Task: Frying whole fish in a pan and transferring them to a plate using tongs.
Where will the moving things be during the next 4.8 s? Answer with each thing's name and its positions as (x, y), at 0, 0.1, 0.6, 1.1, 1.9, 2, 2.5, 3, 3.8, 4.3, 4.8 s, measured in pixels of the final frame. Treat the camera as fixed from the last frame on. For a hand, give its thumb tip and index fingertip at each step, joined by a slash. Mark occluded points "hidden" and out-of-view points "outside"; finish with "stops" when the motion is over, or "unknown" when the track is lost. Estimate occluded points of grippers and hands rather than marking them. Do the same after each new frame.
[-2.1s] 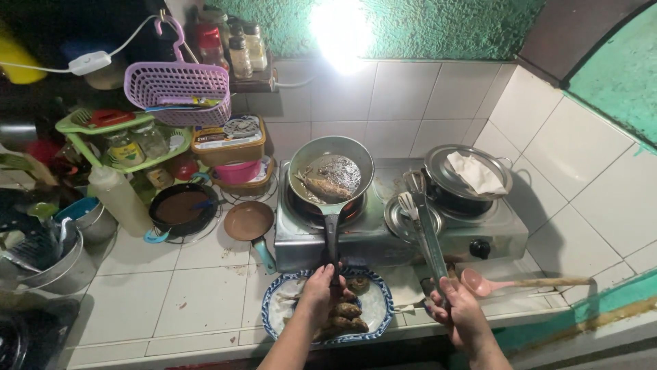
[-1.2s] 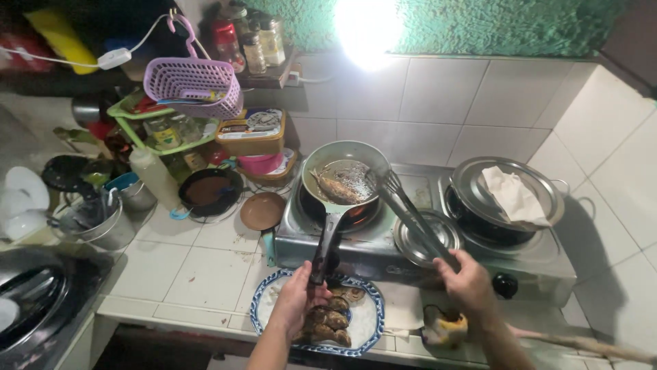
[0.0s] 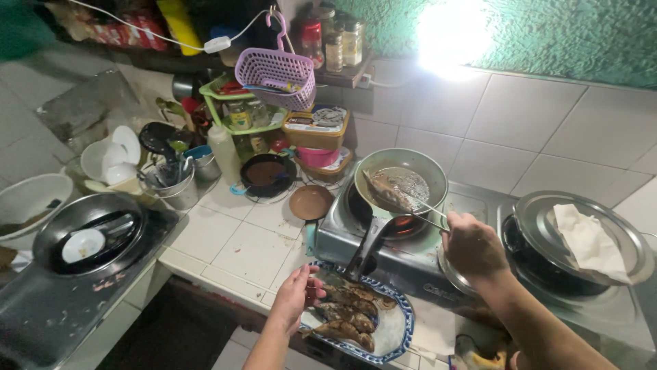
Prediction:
metal tongs: (423, 213) (422, 213) (405, 215) (448, 209) (449, 188) (442, 194) (448, 215) (442, 216) (419, 215) (409, 207) (411, 202)
whole fried fish: (387, 192) (388, 192) (382, 191) (403, 187) (386, 190) (386, 190) (386, 190) (386, 190) (375, 190) (377, 190) (383, 191)
left hand: (303, 267)/(317, 271) (304, 263)/(317, 268) (293, 249)/(307, 256) (281, 246)/(296, 252) (301, 266)/(316, 268) (310, 266)/(323, 267) (351, 258)/(355, 254) (376, 268)/(384, 271) (285, 239)/(298, 245) (282, 244)/(295, 250) (298, 245)/(310, 249)
right hand: (443, 230)/(453, 224) (439, 236)/(451, 229) (425, 240)/(434, 235) (471, 229)/(487, 226) (483, 206)/(484, 209) (483, 218)/(479, 222) (479, 249)/(469, 255) (467, 257)/(459, 263) (442, 237)/(441, 246) (426, 218)/(424, 232) (429, 212)/(428, 226)

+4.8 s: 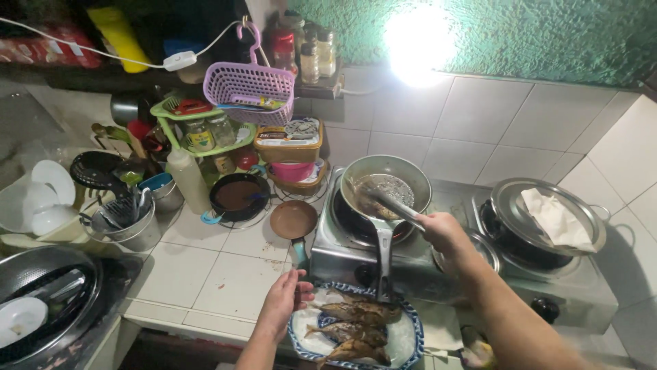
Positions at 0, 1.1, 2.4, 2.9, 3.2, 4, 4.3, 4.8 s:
metal tongs: (398, 208) (445, 207) (433, 215) (432, 218) (430, 223) (412, 209) (416, 209) (448, 219)
left hand: (293, 272)/(305, 274) (388, 291)/(387, 292) (382, 274)/(385, 286) (389, 280)/(388, 288) (395, 282)/(393, 291) (403, 285)/(408, 291) (390, 286)/(396, 297) (377, 300)/(379, 310)
right hand: (417, 216)/(418, 229) (475, 218)/(471, 229) (465, 228)/(464, 240) (461, 233)/(460, 246) (460, 233)/(457, 243) (437, 215)/(433, 223) (441, 219)/(439, 232) (471, 246)/(476, 244)

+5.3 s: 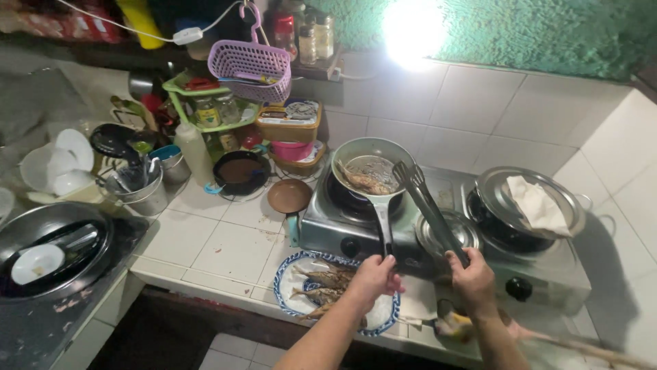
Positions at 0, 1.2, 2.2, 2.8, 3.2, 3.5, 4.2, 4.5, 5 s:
metal tongs: (432, 213) (401, 185) (415, 187) (421, 195) (406, 185) (388, 180) (405, 195) (432, 189) (445, 201)
pale green frying pan with black handle: (374, 169) (388, 164) (388, 158) (388, 159) (385, 158) (384, 162) (374, 161) (378, 160) (382, 159)
left hand: (390, 257)/(392, 267) (375, 250)/(381, 261) (368, 257)/(373, 263) (350, 253)/(354, 259) (361, 252)/(363, 260) (369, 259)/(370, 267) (362, 261)/(363, 269) (360, 257)/(361, 267) (359, 249)/(363, 258)
right hand: (449, 252)/(458, 251) (422, 193)/(423, 206) (442, 199)/(444, 213) (446, 205)/(446, 217) (428, 196)/(429, 206) (409, 188)/(414, 203) (427, 211)/(430, 223) (456, 217)/(451, 228) (471, 238)/(465, 246)

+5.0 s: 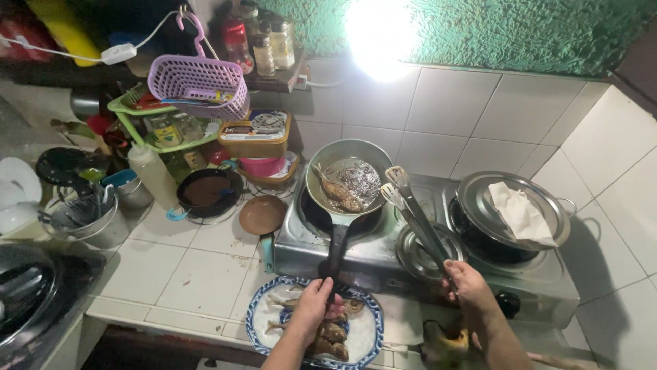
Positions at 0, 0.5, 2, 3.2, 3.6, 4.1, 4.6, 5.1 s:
metal tongs: (419, 222) (414, 212) (360, 202) (417, 198) (421, 212) (416, 217) (409, 242) (419, 262)
left hand: (330, 280)/(335, 289) (333, 281)/(337, 292) (335, 290)/(337, 296) (305, 279)/(316, 277) (263, 297)/(275, 309) (258, 306)/(270, 313) (250, 323)/(257, 334) (282, 306)/(280, 304)
right hand: (447, 261)/(442, 271) (445, 247)/(436, 255) (378, 211)/(384, 228) (453, 218)/(458, 230) (454, 242)/(444, 249) (448, 254)/(439, 255) (434, 283)/(425, 289) (439, 310)/(430, 310)

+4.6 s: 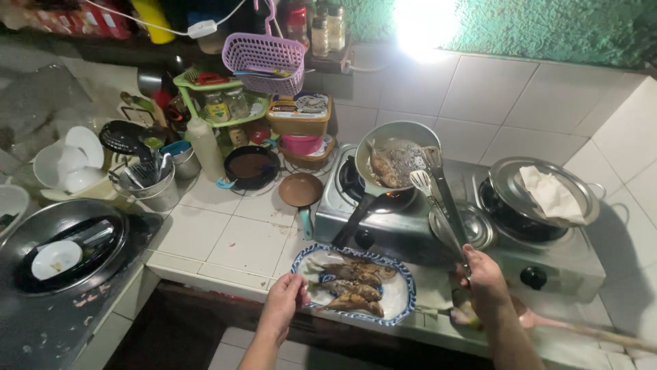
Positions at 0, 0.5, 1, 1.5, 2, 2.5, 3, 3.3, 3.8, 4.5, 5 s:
metal tongs: (445, 211) (455, 227) (462, 212) (452, 174) (439, 167) (421, 177) (410, 182) (406, 183) (406, 187) (416, 178) (421, 164)
pale green frying pan with black handle: (398, 157) (398, 157) (396, 155) (401, 151) (402, 151) (402, 152) (390, 151) (382, 151) (377, 152) (390, 151) (396, 150)
whole fried fish: (384, 169) (384, 169) (384, 169) (384, 169) (384, 169) (384, 169) (367, 164) (362, 164) (363, 153) (376, 165) (381, 165)
left hand: (297, 275)/(303, 285) (325, 264)/(321, 262) (350, 234)/(334, 231) (392, 239)/(390, 247) (385, 232)/(390, 241) (350, 233)/(354, 237) (351, 231)/(356, 234) (347, 231)/(350, 234) (349, 232)/(353, 237) (375, 239)/(379, 239) (395, 239)/(397, 243)
right hand: (468, 248)/(458, 254) (474, 270)/(464, 271) (485, 253)/(476, 256) (477, 202)/(466, 208) (476, 186)/(474, 196) (447, 182)/(449, 193) (437, 191)/(437, 203) (431, 193)/(432, 203) (423, 209)/(433, 204) (442, 193)/(447, 194) (450, 181)/(451, 186)

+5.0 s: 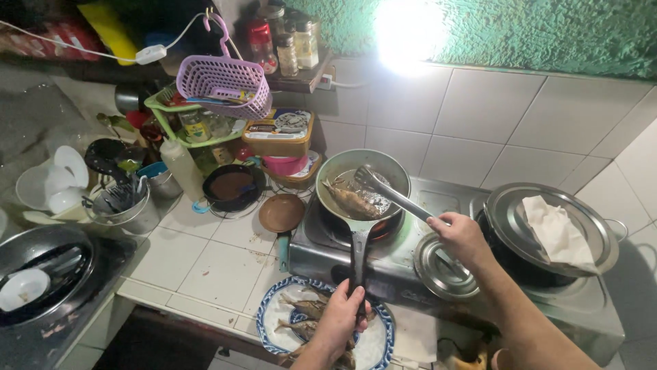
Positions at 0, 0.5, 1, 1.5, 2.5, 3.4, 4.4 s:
metal tongs: (400, 198) (387, 204) (382, 210) (399, 216) (414, 222) (424, 213) (431, 205)
whole fried fish: (352, 200) (356, 203) (348, 201) (339, 201) (342, 196) (353, 200) (352, 198)
right hand: (430, 219)/(434, 224) (416, 213)/(417, 227) (411, 221)/(413, 232) (428, 234)/(428, 249) (449, 235)/(450, 245) (458, 217)/(467, 223) (469, 231)/(466, 237)

